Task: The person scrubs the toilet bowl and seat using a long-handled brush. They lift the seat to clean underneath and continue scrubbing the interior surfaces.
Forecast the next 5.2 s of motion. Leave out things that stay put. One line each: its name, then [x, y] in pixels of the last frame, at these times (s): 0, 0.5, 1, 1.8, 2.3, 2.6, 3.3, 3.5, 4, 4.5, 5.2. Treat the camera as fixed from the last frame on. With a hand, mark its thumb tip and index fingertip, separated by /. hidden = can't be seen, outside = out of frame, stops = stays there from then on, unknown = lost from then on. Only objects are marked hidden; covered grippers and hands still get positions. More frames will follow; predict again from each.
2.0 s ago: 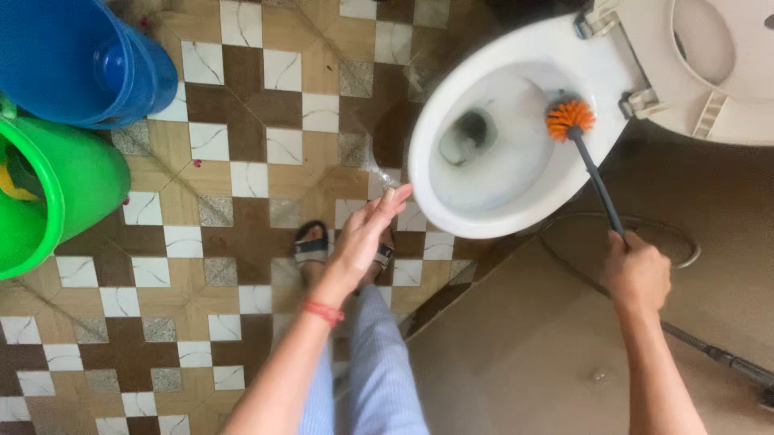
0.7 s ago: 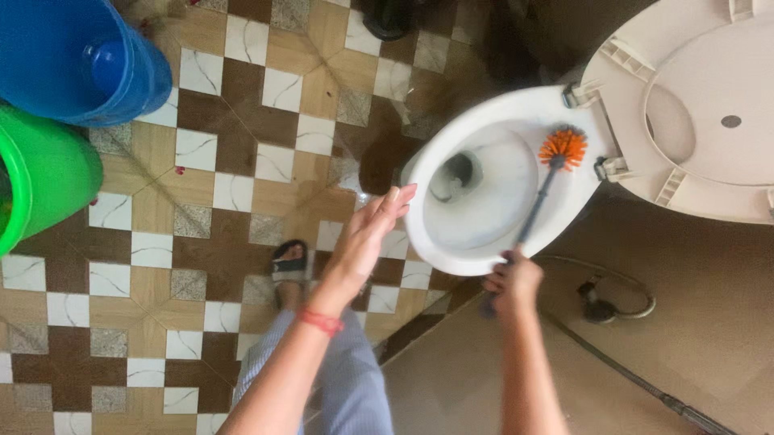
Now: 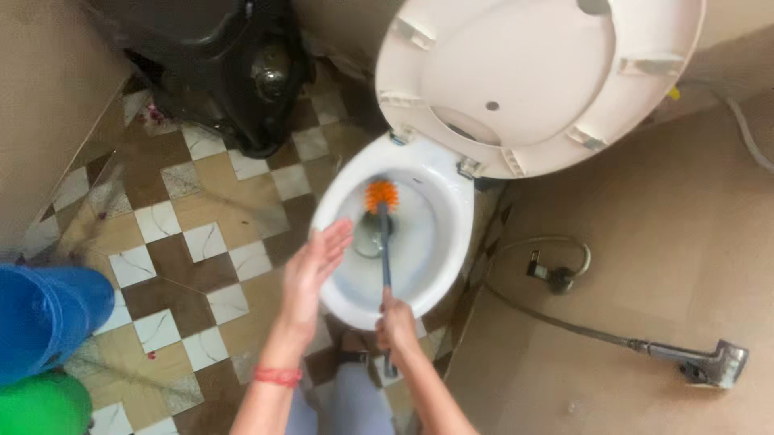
toilet brush with orange bristles and long grey handle: [386, 268] [356, 274] [338, 266] [327, 286] [349, 274] [381, 339] [364, 327] [352, 254] [420, 348] [448, 319] [459, 303]
left hand: [314, 233]/[343, 221] [302, 161]/[337, 170] [295, 112]/[327, 138] [341, 151]/[359, 177] [340, 177]/[356, 199] [336, 187]/[352, 209] [329, 176]/[348, 200] [329, 182]/[348, 204] [306, 168]/[333, 191] [283, 171]/[313, 193] [299, 199]/[326, 211]
right hand: [392, 290]/[383, 312] [351, 299]/[335, 322] [318, 291]/[295, 313] [322, 299]/[307, 314] [342, 293]/[338, 306] [381, 364]/[383, 392] [350, 351]/[350, 359] [340, 284]/[331, 312] [403, 396]/[405, 407] [461, 353]/[468, 354] [483, 329]/[484, 324]

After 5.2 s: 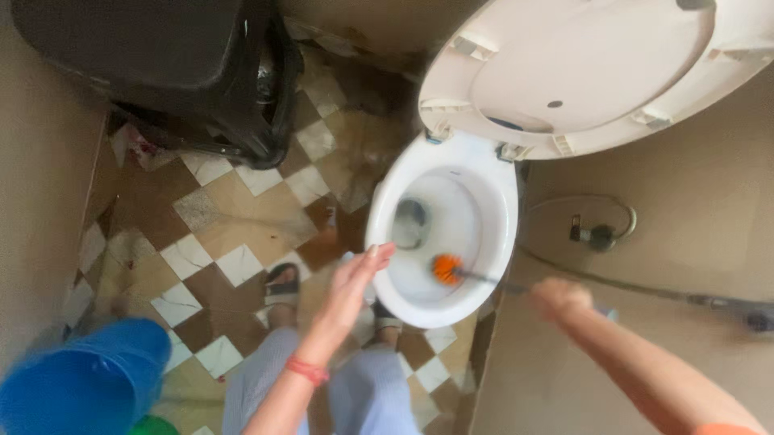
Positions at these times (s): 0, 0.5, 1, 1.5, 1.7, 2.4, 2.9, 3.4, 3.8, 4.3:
toilet brush with orange bristles and long grey handle: [510, 286] [497, 305] [514, 258] [454, 301] [440, 282] [444, 234] [441, 240] [437, 242] [427, 248] [427, 253]
left hand: [371, 252]/[389, 248] [393, 285]/[409, 265] [360, 347]/[379, 312] [351, 382]/[376, 340] [368, 367]/[389, 333] [371, 328]/[387, 298] [408, 302]/[420, 279] [423, 290]/[434, 270] [408, 290]/[421, 267] [387, 302]/[401, 275]
right hand: [541, 308]/[539, 302] [540, 313]/[544, 315] [536, 280]/[541, 276] [469, 330]/[461, 327] [448, 302]/[446, 304] [440, 243]/[438, 253] [445, 251]/[446, 258] [438, 253]/[439, 259] [422, 260]/[424, 268] [422, 266]/[429, 276]

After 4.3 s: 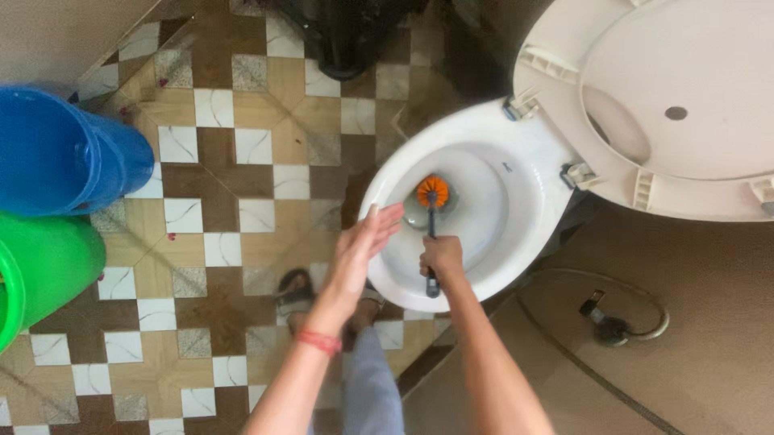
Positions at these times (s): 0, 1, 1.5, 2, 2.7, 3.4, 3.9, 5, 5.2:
toilet brush with orange bristles and long grey handle: [432, 230] [419, 239] [411, 280] [426, 275] [464, 312] [541, 287] [558, 214] [499, 240] [516, 230]
left hand: [368, 213]/[397, 210] [342, 207]/[376, 204] [330, 204]/[365, 203] [332, 205]/[368, 203] [300, 210]/[342, 205] [318, 246]/[356, 239] [349, 232]/[380, 225] [343, 250]/[372, 253] [337, 254]/[366, 248]
right hand: [419, 238]/[420, 253] [410, 257]/[412, 273] [410, 305]/[414, 308] [433, 304]/[436, 304] [497, 348]/[490, 329] [558, 315]/[558, 279] [599, 263]/[589, 225] [520, 262]/[526, 253] [537, 261]/[534, 236]

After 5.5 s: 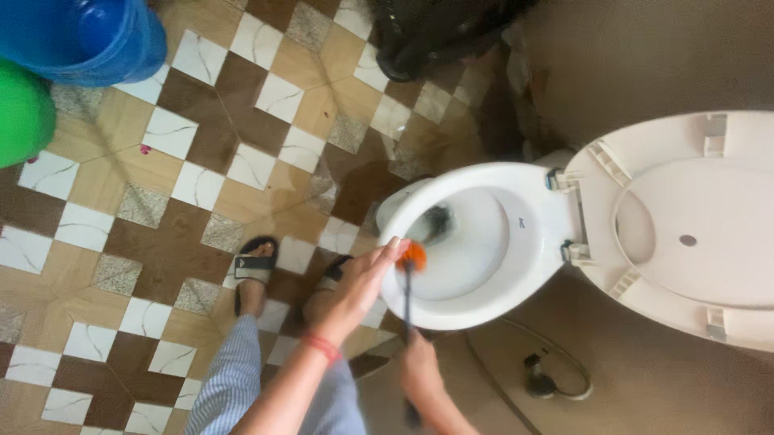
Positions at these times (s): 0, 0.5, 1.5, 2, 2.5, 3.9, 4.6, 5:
toilet brush with orange bristles and long grey handle: [408, 320] [526, 310] [434, 318] [446, 260] [440, 256] [440, 270] [439, 266] [495, 246]
left hand: [393, 240]/[406, 239] [407, 247]/[417, 249] [389, 261]/[399, 262] [402, 241]/[410, 243] [408, 211]/[416, 215] [407, 208]/[416, 213] [404, 221]/[415, 226] [407, 226]/[415, 229]
right hand: [419, 334]/[423, 328] [528, 349]/[534, 343] [438, 354]/[441, 332] [453, 282]/[452, 289] [438, 274]/[439, 276] [440, 304]/[447, 291] [446, 282]/[447, 291] [521, 254]/[504, 242]

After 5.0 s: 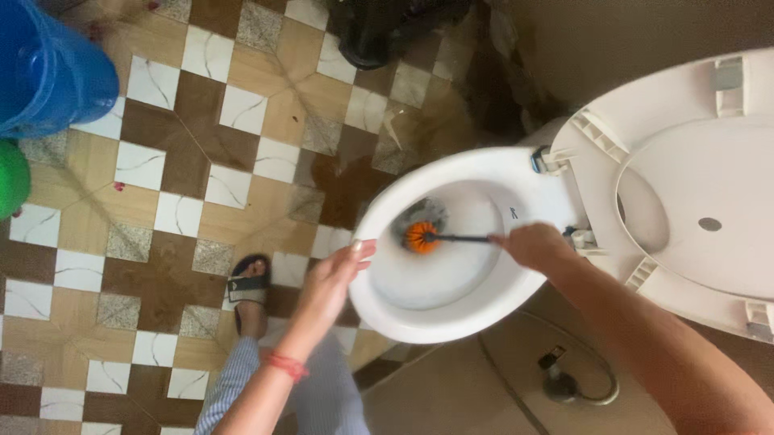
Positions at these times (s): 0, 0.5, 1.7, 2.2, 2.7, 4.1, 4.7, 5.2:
toilet brush with orange bristles and long grey handle: [483, 239] [462, 220] [446, 252] [432, 266] [431, 265] [372, 277] [381, 241] [372, 262]
left hand: [352, 246]/[371, 244] [353, 246]/[370, 244] [371, 249]/[385, 249] [391, 254]/[397, 255] [420, 226]/[425, 226] [498, 202]/[476, 218] [546, 212]/[521, 220] [579, 194]/[544, 206]
right hand: [512, 245]/[493, 233] [474, 225]/[487, 222] [453, 262]/[455, 278] [435, 289]/[428, 307] [427, 285]/[417, 300] [355, 295]/[362, 287] [372, 242]/[367, 239] [357, 273]/[355, 265]

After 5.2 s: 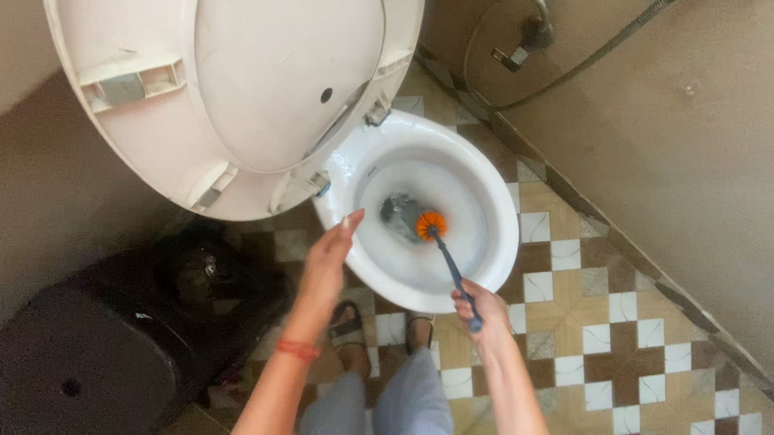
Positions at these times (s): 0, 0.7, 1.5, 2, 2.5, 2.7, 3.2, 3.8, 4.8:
toilet brush with orange bristles and long grey handle: [453, 269] [440, 266] [436, 238] [426, 233] [438, 245] [422, 242] [438, 245] [424, 240] [465, 241]
left hand: [346, 223]/[362, 212] [364, 232]/[379, 223] [347, 233]/[364, 224] [350, 225]/[365, 217] [348, 236]/[365, 228] [352, 244]/[369, 236] [353, 234]/[373, 227] [356, 213]/[376, 209] [360, 232]/[378, 224]
right hand: [466, 284]/[460, 282] [445, 285]/[447, 278] [457, 255]/[456, 255] [442, 246]/[442, 247] [457, 259]/[455, 255] [431, 254]/[431, 249] [457, 257]/[457, 265] [446, 259]/[444, 258] [489, 260]/[487, 248]

